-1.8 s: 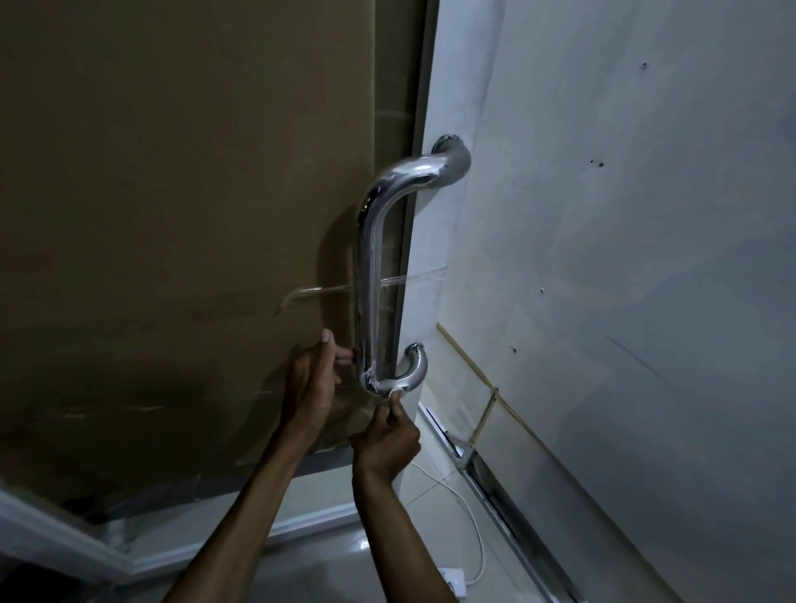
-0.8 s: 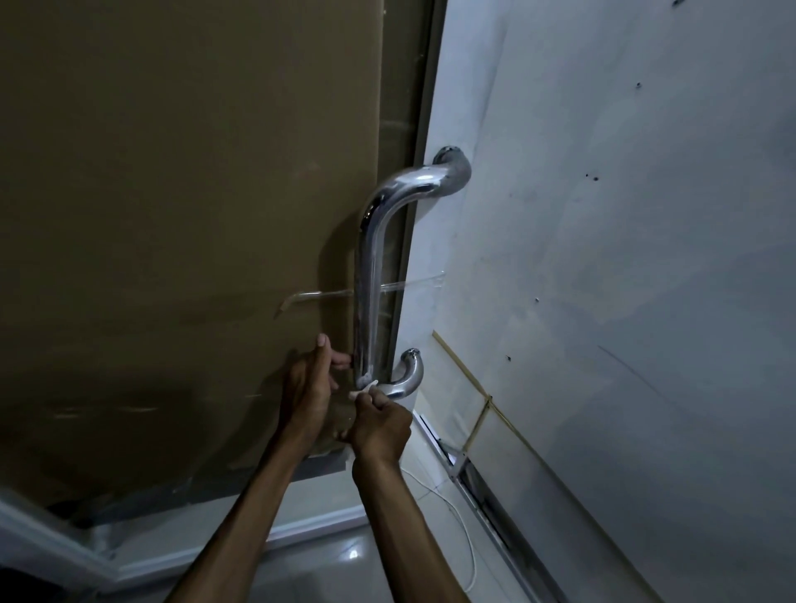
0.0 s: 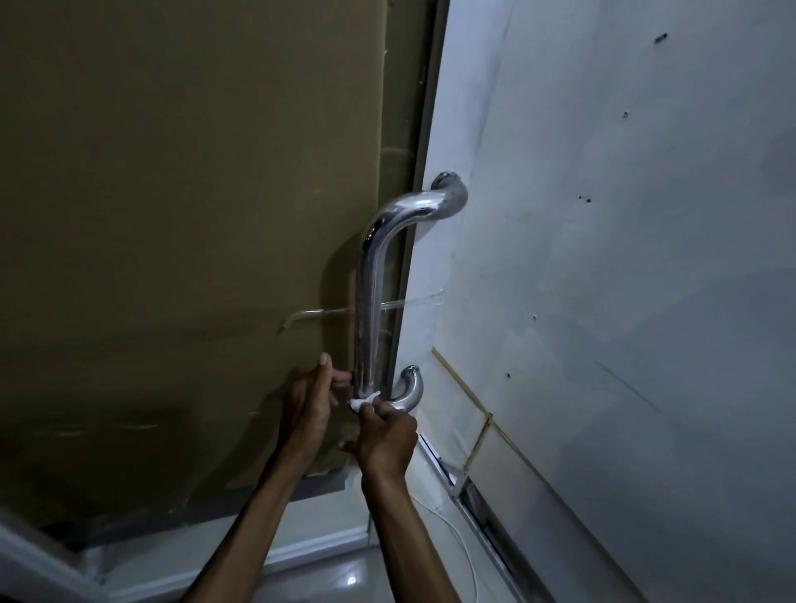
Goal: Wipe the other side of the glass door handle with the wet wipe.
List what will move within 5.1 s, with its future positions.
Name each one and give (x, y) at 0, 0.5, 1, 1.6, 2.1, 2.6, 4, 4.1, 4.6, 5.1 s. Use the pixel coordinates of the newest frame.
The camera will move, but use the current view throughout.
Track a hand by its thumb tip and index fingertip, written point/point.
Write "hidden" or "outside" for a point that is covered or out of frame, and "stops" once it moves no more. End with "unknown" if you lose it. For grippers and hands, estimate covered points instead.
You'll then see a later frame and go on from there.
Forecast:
white wet wipe: (364, 402) (365, 382) (366, 396) (367, 408) (365, 392) (369, 377) (372, 290) (372, 297) (377, 244) (415, 238)
left hand: (320, 355)/(352, 373) (320, 355)/(353, 374) (320, 356)/(352, 377) (323, 360)/(352, 382) (324, 363)/(351, 383) (326, 365)/(354, 384) (330, 299)/(355, 311) (332, 292)/(357, 304) (329, 269)/(358, 280) (325, 260)/(353, 268)
right hand: (356, 400)/(347, 406) (365, 385)/(356, 378) (365, 397)/(352, 396) (369, 409)/(356, 414) (363, 392)/(354, 397) (369, 382)/(363, 374) (376, 295)/(365, 287) (372, 298)/(362, 290) (384, 246)/(368, 242) (424, 242)/(417, 225)

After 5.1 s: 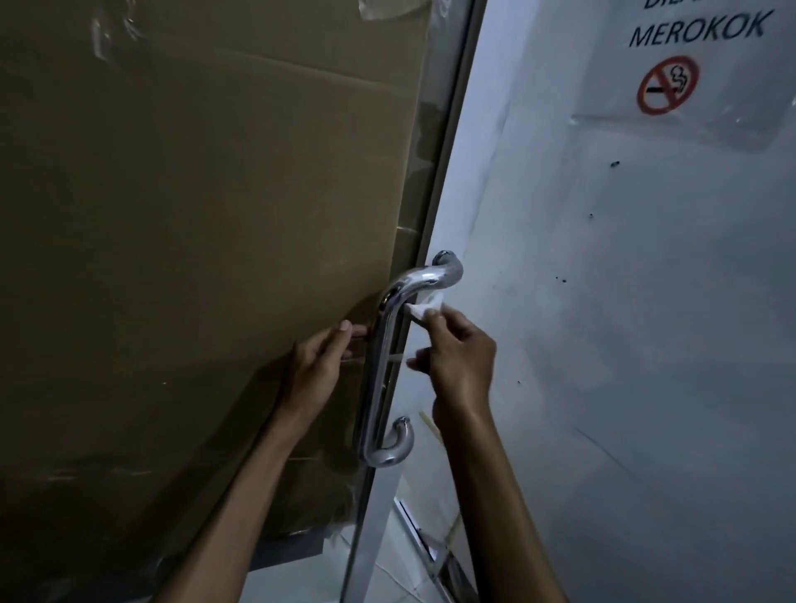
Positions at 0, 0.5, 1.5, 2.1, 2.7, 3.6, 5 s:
white wet wipe: (424, 307) (440, 261) (397, 304) (446, 270) (455, 262) (369, 355) (378, 414)
left hand: (346, 321)/(368, 328) (353, 329)/(368, 322) (351, 330)/(367, 325) (350, 332)/(367, 325) (351, 334)/(366, 326) (341, 355)/(358, 352) (348, 414)/(359, 410)
right hand: (432, 311)/(426, 298) (440, 289)/(439, 259) (409, 328)/(382, 311) (455, 289)/(452, 261) (475, 272)/(458, 255) (384, 372)/(364, 369) (377, 428)/(382, 404)

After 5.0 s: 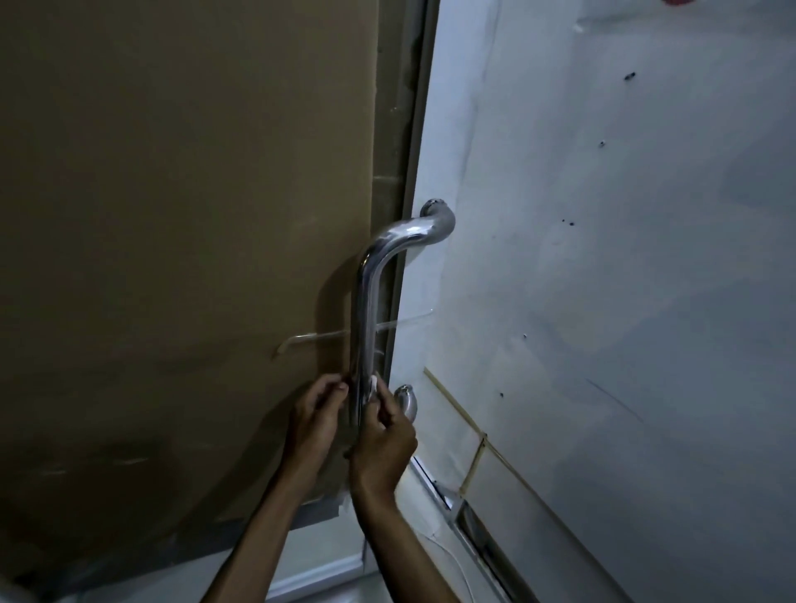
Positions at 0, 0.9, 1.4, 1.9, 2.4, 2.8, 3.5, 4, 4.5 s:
white wet wipe: (373, 384) (406, 404) (383, 448) (350, 444) (434, 424) hidden hidden (389, 339) (388, 269)
left hand: (342, 387)/(352, 382) (347, 388)/(359, 391) (351, 388)/(361, 396) (348, 392)/(359, 401) (347, 399)/(353, 411) (349, 403)/(351, 418) (349, 407)/(362, 414) (355, 380)/(361, 390) (357, 343)/(357, 344)
right hand: (373, 399)/(377, 374) (415, 408)/(405, 401) (380, 439)/(391, 450) (353, 437)/(361, 440) (431, 428)/(438, 417) (394, 414)/(398, 408) (363, 410)/(353, 408) (387, 335)/(381, 345) (395, 265)/(378, 268)

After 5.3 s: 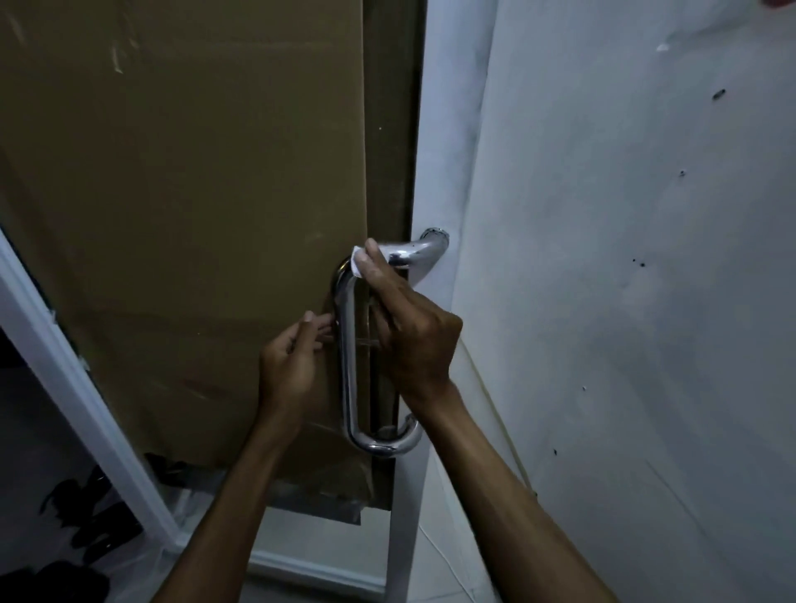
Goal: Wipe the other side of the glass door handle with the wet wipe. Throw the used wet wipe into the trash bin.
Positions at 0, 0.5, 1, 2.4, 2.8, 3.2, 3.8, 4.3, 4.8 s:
white wet wipe: (358, 261) (330, 353) (330, 286) (478, 370) (530, 363) (523, 353) (521, 318) (493, 267) (459, 246)
left hand: (309, 316)/(331, 317) (298, 307)/(333, 317) (275, 310)/(330, 325) (433, 393)/(440, 399) (513, 383)/(517, 373) (507, 366)/(508, 354) (496, 329)/(494, 322) (470, 276)/(467, 276) (448, 257)/(444, 248)
right hand: (378, 284)/(368, 251) (341, 369)/(327, 343) (342, 306)/(324, 276) (488, 380)/(478, 365) (546, 370)/(532, 360) (532, 357)/(523, 350) (531, 319)/(522, 313) (498, 266)/(493, 264) (464, 247)/(459, 246)

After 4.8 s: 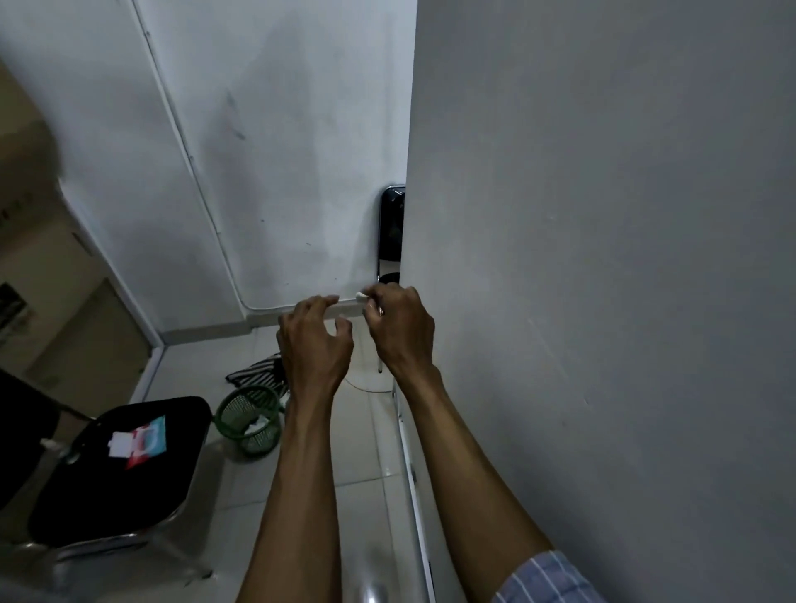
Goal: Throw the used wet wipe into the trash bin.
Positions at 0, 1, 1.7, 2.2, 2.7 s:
white wet wipe: (364, 296) (259, 272) (245, 300) (258, 378) (254, 405)
left hand: (341, 321)/(335, 300) (227, 286)/(212, 273) (226, 303)/(220, 294) (248, 391)/(246, 390) (243, 408)/(242, 407)
right hand: (373, 298)/(366, 293) (265, 271)/(258, 270) (251, 299)/(245, 298) (259, 379)/(256, 379) (253, 406)/(251, 403)

